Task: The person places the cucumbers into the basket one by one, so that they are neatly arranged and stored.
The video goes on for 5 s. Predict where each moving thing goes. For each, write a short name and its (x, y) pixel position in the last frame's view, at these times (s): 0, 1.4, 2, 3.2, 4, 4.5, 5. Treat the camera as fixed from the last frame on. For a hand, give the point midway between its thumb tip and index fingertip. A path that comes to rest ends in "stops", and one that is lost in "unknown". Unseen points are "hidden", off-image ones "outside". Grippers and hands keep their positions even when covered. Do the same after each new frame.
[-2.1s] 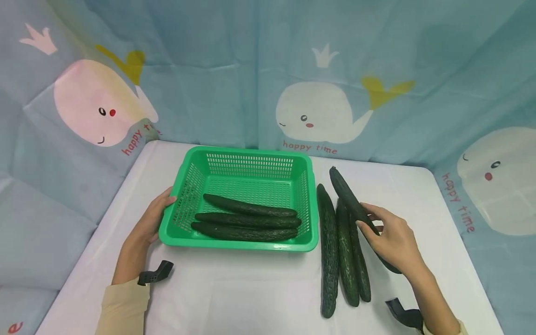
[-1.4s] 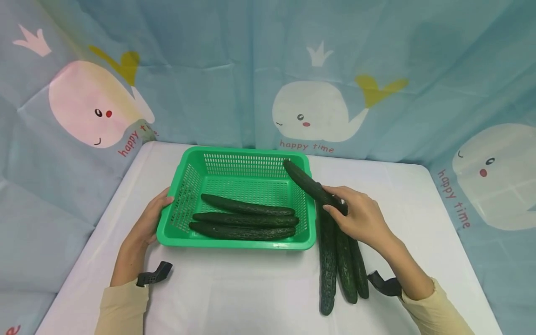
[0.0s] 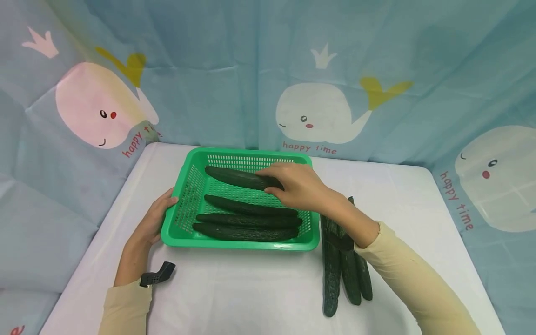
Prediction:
curved dark green cucumber: (253, 181) (259, 194) stops
slender dark green cucumber: (362, 265) (362, 265) (362, 265) (362, 265) (362, 265) (362, 265) (366, 243)
right hand: (255, 183) (280, 180) (308, 186) (346, 212) (349, 226) (353, 231) (353, 232)

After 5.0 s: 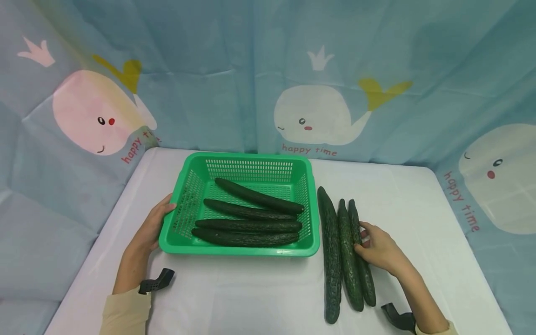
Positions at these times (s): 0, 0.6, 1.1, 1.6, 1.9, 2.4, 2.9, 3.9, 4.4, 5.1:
slender dark green cucumber: (361, 253) (366, 255) (365, 255) (368, 251) (364, 241) (351, 223) (338, 210) (289, 182) (257, 182) (253, 204)
right hand: (355, 236) (359, 238) (357, 243) (361, 244) (358, 235) (348, 223) (336, 212) (291, 190) (260, 187) (249, 183)

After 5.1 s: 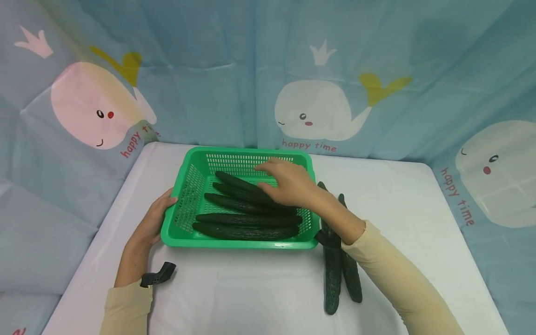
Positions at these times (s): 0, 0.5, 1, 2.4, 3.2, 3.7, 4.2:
right hand: (250, 178) (273, 185) (294, 191) (340, 220) (343, 234) (341, 235) (347, 236)

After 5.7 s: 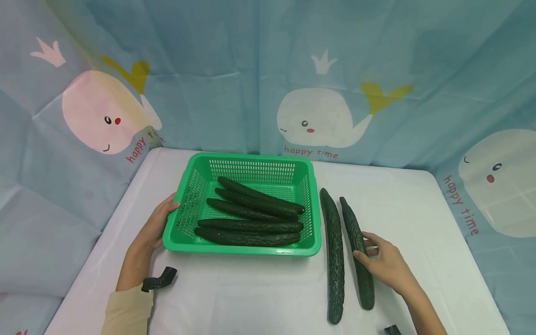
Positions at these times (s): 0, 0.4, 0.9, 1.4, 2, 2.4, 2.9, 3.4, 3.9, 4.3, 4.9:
tapered dark green cucumber: (358, 253) (359, 247) (358, 238) (353, 224) (336, 204) (313, 193) (282, 185) (258, 190) (244, 195) (245, 227) (245, 227)
right hand: (353, 245) (353, 241) (353, 234) (350, 224) (335, 209) (317, 200) (290, 192) (261, 192) (244, 196) (241, 187) (262, 189)

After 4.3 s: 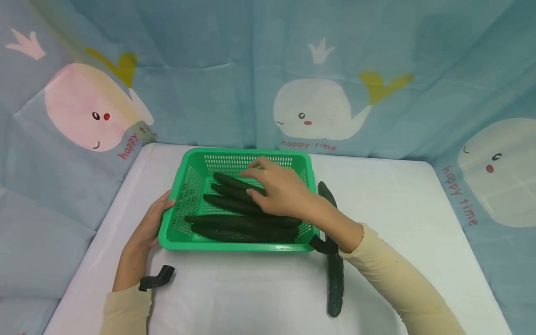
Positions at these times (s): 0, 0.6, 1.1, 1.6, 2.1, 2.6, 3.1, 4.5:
right hand: (237, 185) (259, 186) (280, 189) (300, 194) (326, 211) (330, 226) (330, 234) (331, 238)

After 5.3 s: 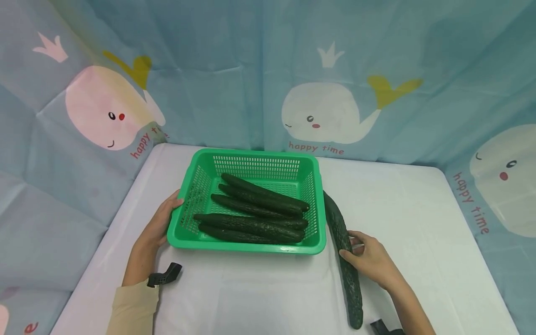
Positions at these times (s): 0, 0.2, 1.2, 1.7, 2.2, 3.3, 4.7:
long bumpy dark green cucumber: (346, 258) (347, 258) (347, 265) (347, 265) (348, 266) (360, 254) (392, 222)
right hand: (340, 244) (340, 244) (336, 252) (336, 249) (338, 250) (350, 239) (385, 220)

